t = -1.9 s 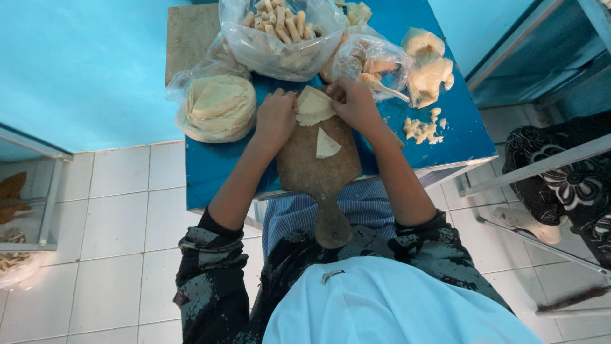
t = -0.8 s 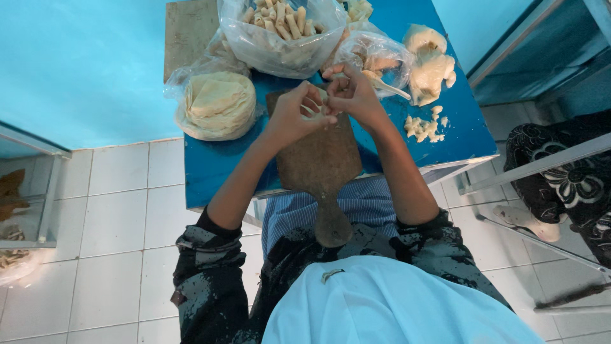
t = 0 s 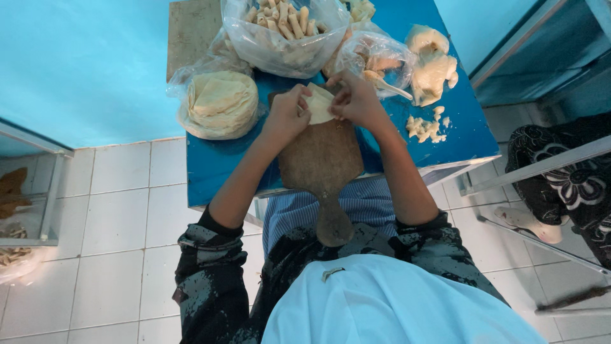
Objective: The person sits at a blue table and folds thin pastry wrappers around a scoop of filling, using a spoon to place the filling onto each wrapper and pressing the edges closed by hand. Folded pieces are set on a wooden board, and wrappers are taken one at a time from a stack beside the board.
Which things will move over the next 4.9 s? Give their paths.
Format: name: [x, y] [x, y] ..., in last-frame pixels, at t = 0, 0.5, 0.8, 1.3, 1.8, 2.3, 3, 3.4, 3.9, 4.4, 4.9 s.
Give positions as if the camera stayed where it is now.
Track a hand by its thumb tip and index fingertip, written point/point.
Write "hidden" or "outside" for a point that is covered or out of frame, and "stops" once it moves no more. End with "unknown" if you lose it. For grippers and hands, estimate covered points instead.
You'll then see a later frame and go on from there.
thin triangular pastry wrapper: [319, 105] [319, 120] stops
thin triangular pastry wrapper: hidden hidden hidden [210, 82] [169, 67] [324, 124] [349, 133] [324, 143] [325, 134] stops
thin triangular pastry wrapper: hidden hidden hidden hidden hidden hidden [297, 158] [306, 163] [306, 163] [298, 158] [312, 162]
left hand: [308, 110]/[306, 95] [270, 96]/[265, 81] [230, 98]/[224, 87] [203, 80]/[205, 79] [160, 63]/[159, 61] [317, 130]/[317, 123] [291, 153]/[289, 147] [322, 141]/[321, 136] [316, 130]/[311, 123] [296, 153]/[290, 136] [301, 151]/[306, 151]
right hand: [331, 110]/[331, 87] [327, 104]/[331, 79] [327, 99]/[331, 77] [328, 97]/[331, 78] [327, 91]/[330, 76] [322, 137]/[340, 102] [361, 130]/[370, 115] [341, 141]/[349, 114] [332, 128]/[343, 100] [340, 129]/[351, 104] [329, 153]/[333, 127]

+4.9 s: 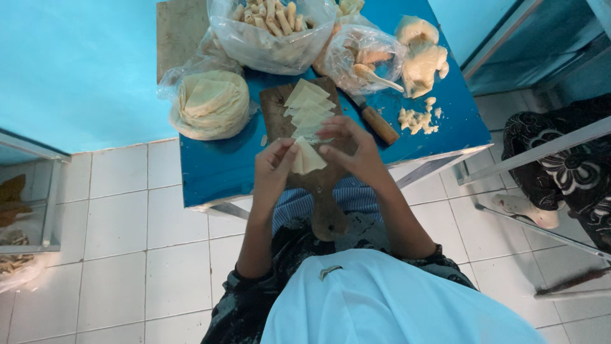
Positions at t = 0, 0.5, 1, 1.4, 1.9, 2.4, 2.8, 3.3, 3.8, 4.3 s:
thin triangular pastry wrapper: [306, 158] [317, 150] [317, 141] stops
thin triangular pastry wrapper: hidden hidden hidden hidden [201, 81] [194, 84] [317, 146] [306, 153] [297, 147] [317, 154]
thin triangular pastry wrapper: hidden hidden hidden hidden hidden hidden hidden [346, 147] [354, 161] [352, 168]
left hand: [296, 147]/[301, 147] [310, 153]/[308, 140] [302, 140]/[303, 134] [242, 108]/[235, 102] [193, 82]/[189, 81] [187, 91]/[188, 86] [303, 145]/[304, 141] [299, 148]/[300, 146] [288, 145]/[289, 143] [298, 149]/[299, 146]
right hand: [323, 148]/[327, 122] [330, 149]/[333, 122] [330, 134]/[335, 110] [337, 128]/[345, 107] [338, 128]/[344, 109] [334, 132]/[340, 113] [319, 147]/[331, 116] [342, 146]/[347, 120] [338, 149]/[349, 120] [334, 153]/[345, 124]

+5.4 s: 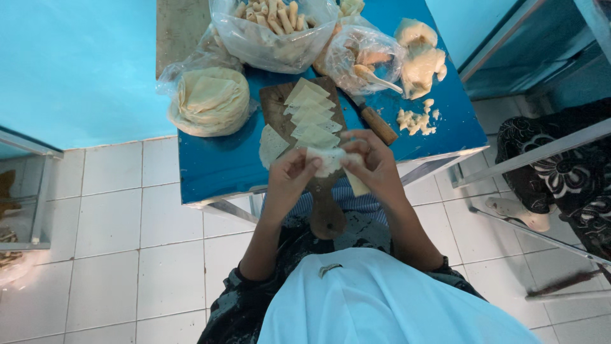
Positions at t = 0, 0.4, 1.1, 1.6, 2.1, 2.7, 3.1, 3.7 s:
thin triangular pastry wrapper: [326, 161] [319, 148] [321, 146] [315, 149] stops
thin triangular pastry wrapper: [272, 146] [272, 146] [272, 146] [272, 146] [272, 138] [323, 164] stops
thin triangular pastry wrapper: [357, 177] [350, 160] [351, 162] [344, 153] [370, 154] [354, 173] [345, 158] [332, 154]
left hand: [318, 164]/[322, 160] [313, 150]/[312, 139] [311, 151]/[314, 135] [303, 153]/[296, 138] [276, 148]/[270, 145] [316, 160]/[318, 157] [309, 165]/[303, 162] [335, 174]/[330, 161]
right hand: [342, 162]/[344, 135] [330, 152]/[333, 124] [332, 149]/[332, 124] [326, 153]/[332, 124] [350, 144]/[362, 120] [333, 163]/[334, 136] [329, 157]/[332, 130] [338, 163]/[368, 129]

